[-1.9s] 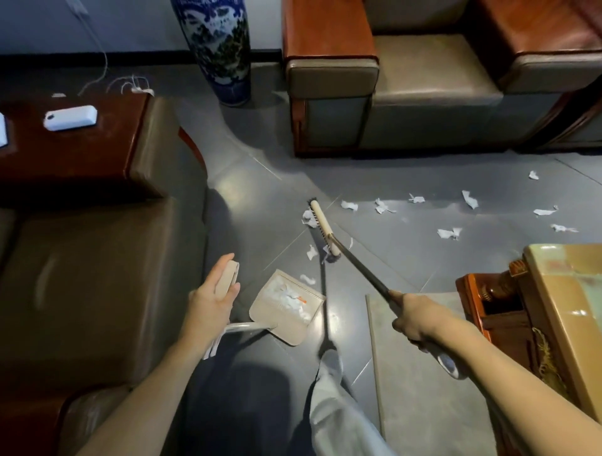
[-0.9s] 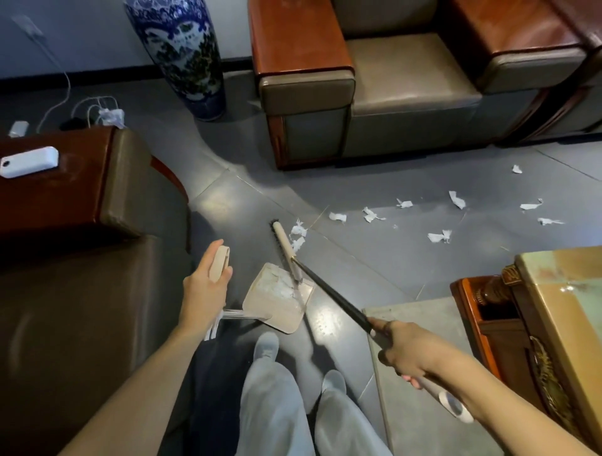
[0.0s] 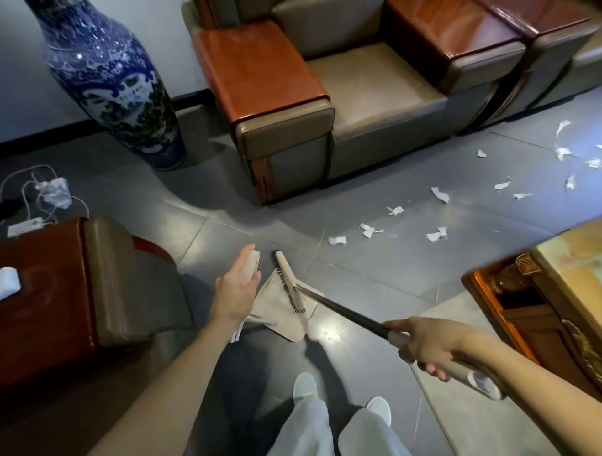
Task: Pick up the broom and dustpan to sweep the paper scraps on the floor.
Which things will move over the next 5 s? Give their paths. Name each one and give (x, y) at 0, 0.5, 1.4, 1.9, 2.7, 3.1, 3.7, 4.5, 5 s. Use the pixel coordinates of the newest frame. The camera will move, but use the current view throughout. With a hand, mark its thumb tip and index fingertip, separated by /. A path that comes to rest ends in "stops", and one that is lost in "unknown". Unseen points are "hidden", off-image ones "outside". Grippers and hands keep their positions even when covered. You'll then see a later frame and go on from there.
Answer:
broom with white grip: (353, 317) (398, 232) (387, 208) (382, 213) (515, 204) (491, 199) (465, 178) (555, 133) (532, 135)
beige long-handled dustpan: (283, 307) (325, 232) (330, 169) (341, 159) (437, 155) (440, 153) (437, 133) (492, 100) (526, 96)
white paper scrap: (338, 240) (348, 212) hidden hidden hidden hidden hidden hidden hidden
white paper scrap: (436, 234) (436, 234) (436, 234) (436, 234) (436, 234) (418, 234) hidden hidden hidden
left hand: (256, 270)/(252, 246) (294, 198)/(294, 179) (328, 142)/(336, 127) (345, 132)/(355, 115) (425, 117)/(440, 101) (418, 118)/(435, 101) (441, 100)/(451, 85) (497, 69)/(505, 56) (520, 64)/(535, 49)
right hand: (406, 352)/(380, 322) (427, 274)/(417, 246) (394, 240)/(394, 240) (408, 260)/(404, 247) (539, 243)/(529, 233) (509, 232)/(500, 226) (498, 210)/(482, 204) (577, 157)/(568, 159) (562, 157)/(545, 156)

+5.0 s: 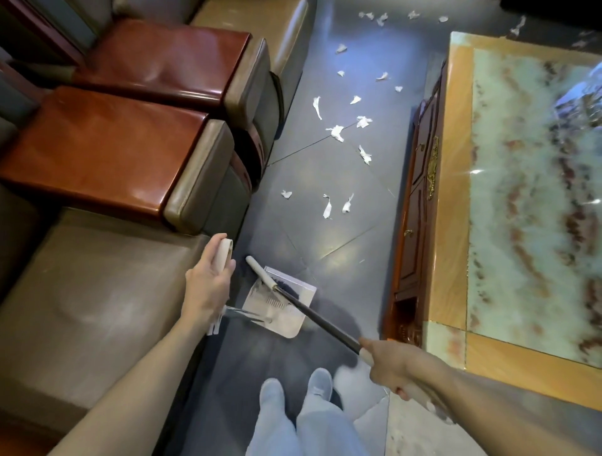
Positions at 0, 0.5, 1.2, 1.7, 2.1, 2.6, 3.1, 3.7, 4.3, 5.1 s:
broom with white grip: (327, 327) (354, 245) (387, 156) (349, 161) (344, 136) (307, 169) (352, 182) (357, 195) (355, 236) (339, 250)
beige long-handled dustpan: (277, 304) (283, 226) (306, 168) (312, 148) (291, 144) (269, 145) (288, 162) (305, 183) (293, 187) (311, 199)
thin white paper scrap: (347, 204) (347, 204) (354, 149) hidden hidden hidden hidden hidden hidden hidden
left hand: (232, 260)/(228, 235) (250, 200)/(245, 176) (276, 135)/(274, 113) (283, 116)/(281, 94) (258, 129)/(256, 105) (245, 112)/(244, 89) (263, 132)/(262, 109) (287, 132)/(287, 114) (292, 153)/(300, 132) (310, 157)/(321, 139)
right hand: (386, 375)/(362, 339) (400, 286)/(383, 263) (417, 182)/(409, 174) (385, 180)/(371, 179) (381, 155)/(368, 149) (341, 189)/(332, 183) (383, 215)/(377, 200) (379, 230)/(376, 222) (366, 293)/(374, 266) (356, 309)/(357, 274)

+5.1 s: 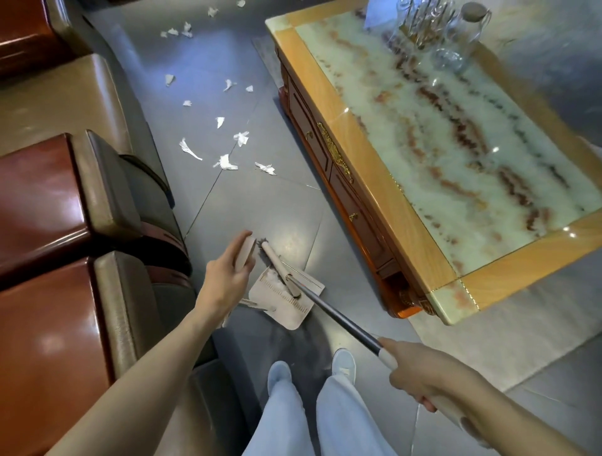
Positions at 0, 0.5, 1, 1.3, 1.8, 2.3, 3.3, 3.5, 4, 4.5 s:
broom with white grip: (343, 322) (369, 304) (395, 428) outside outside outside (365, 228) (354, 186) (313, 112) (283, 101)
beige long-handled dustpan: (285, 296) (293, 315) outside outside outside outside (297, 263) (288, 214) (255, 138) (246, 98)
white paper scrap: (266, 168) (266, 168) (266, 168) (266, 168) (266, 168) (266, 168) (266, 168) (266, 168) (260, 103) hidden
left hand: (251, 255)/(250, 230) (244, 302)/(232, 278) outside outside outside outside (249, 250)/(224, 232) (244, 196)/(225, 178) (218, 118)/(206, 106) (208, 79)/(199, 68)
right hand: (407, 377)/(374, 331) (439, 342)/(406, 305) outside/(432, 423) outside outside outside (417, 252)/(388, 226) (398, 208)/(376, 189) (345, 124)/(335, 124) (318, 106)/(304, 106)

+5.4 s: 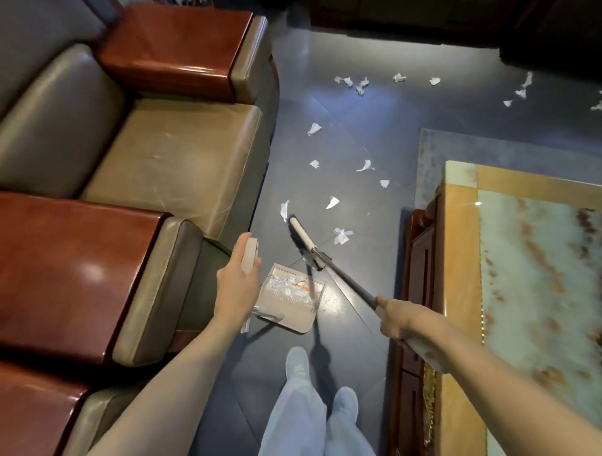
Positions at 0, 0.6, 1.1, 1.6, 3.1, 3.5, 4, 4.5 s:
broom with white grip: (353, 284) (378, 268) (374, 255) (383, 277) (358, 167) (431, 71) outside outside
beige long-handled dustpan: (289, 298) (281, 274) (300, 258) (308, 264) (310, 132) (395, 26) outside outside
crumpled white paper scrap: (342, 236) (342, 236) (298, 248) hidden hidden hidden hidden hidden
left hand: (256, 257)/(254, 233) (255, 234)/(252, 211) (266, 221)/(267, 197) (268, 221)/(267, 199) (276, 106)/(275, 79) outside outside outside
right hand: (395, 330)/(374, 299) (425, 312)/(410, 277) (406, 294)/(390, 273) (433, 318)/(409, 285) (395, 199)/(383, 180) (470, 101)/(449, 92) outside outside

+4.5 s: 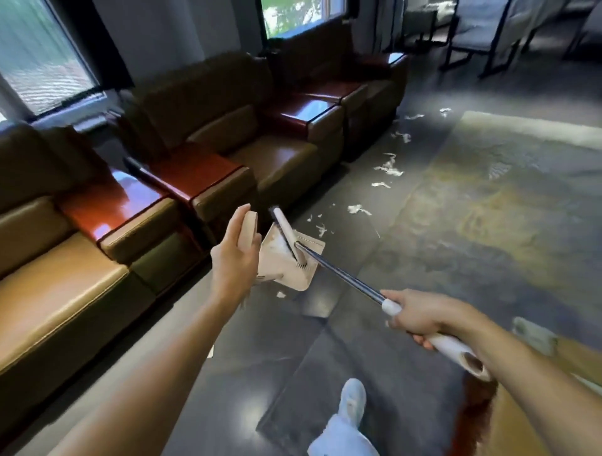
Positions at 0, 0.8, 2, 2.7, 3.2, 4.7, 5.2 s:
broom with white grip: (350, 279) (433, 94) (480, 23) (478, 4) (448, 3) (400, 9) (407, 8)
beige long-handled dustpan: (289, 258) (409, 78) (465, 15) outside outside outside outside
left hand: (257, 231)/(246, 201) (398, 61)/(395, 50) (459, 5)/outside outside outside (395, 1)/outside (403, 4)/(398, 4)
right hand: (389, 321)/(374, 291) (442, 106)/(436, 106) (486, 29)/(483, 30) (485, 8)/(482, 9) (456, 5)/(452, 7) (406, 10)/(403, 12) (415, 8)/(411, 10)

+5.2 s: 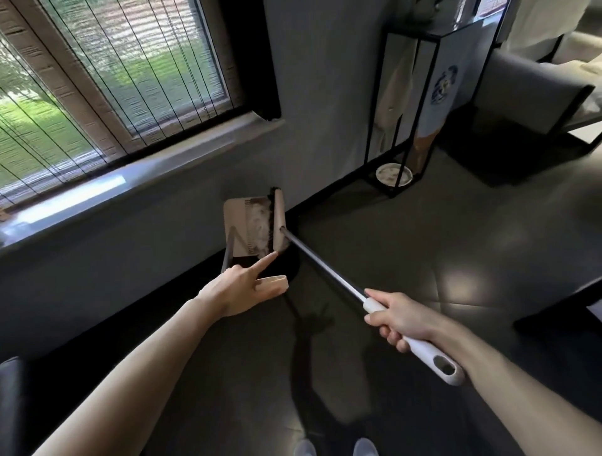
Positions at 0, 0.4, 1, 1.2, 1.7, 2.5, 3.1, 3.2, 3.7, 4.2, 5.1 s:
broom with white grip: (334, 274) (352, 291) (329, 294) (315, 289) (319, 286) (344, 282) (337, 298) (338, 300) (341, 285) (344, 306) (323, 321)
beige long-handled dustpan: (250, 227) (262, 233) (241, 228) (241, 225) (251, 206) (252, 232) (263, 239) (262, 240) (251, 229) (243, 235) (204, 359)
left hand: (281, 284)/(277, 248) (290, 301)/(268, 299) (277, 314)/(254, 300) (281, 315)/(260, 299) (277, 308)/(252, 291) (288, 328)/(265, 306) (303, 355)/(278, 336) (299, 341)/(275, 322) (290, 337)/(267, 321) (253, 262)/(230, 262) (68, 369)/(78, 395)
right hand: (366, 318)/(364, 285) (387, 347)/(384, 308) (357, 345)/(356, 308) (340, 337)/(341, 305) (333, 326)/(337, 299) (357, 328)/(364, 295) (358, 348)/(360, 312) (358, 351)/(361, 315) (356, 334)/(362, 298) (360, 355)/(365, 319) (357, 368)/(348, 323)

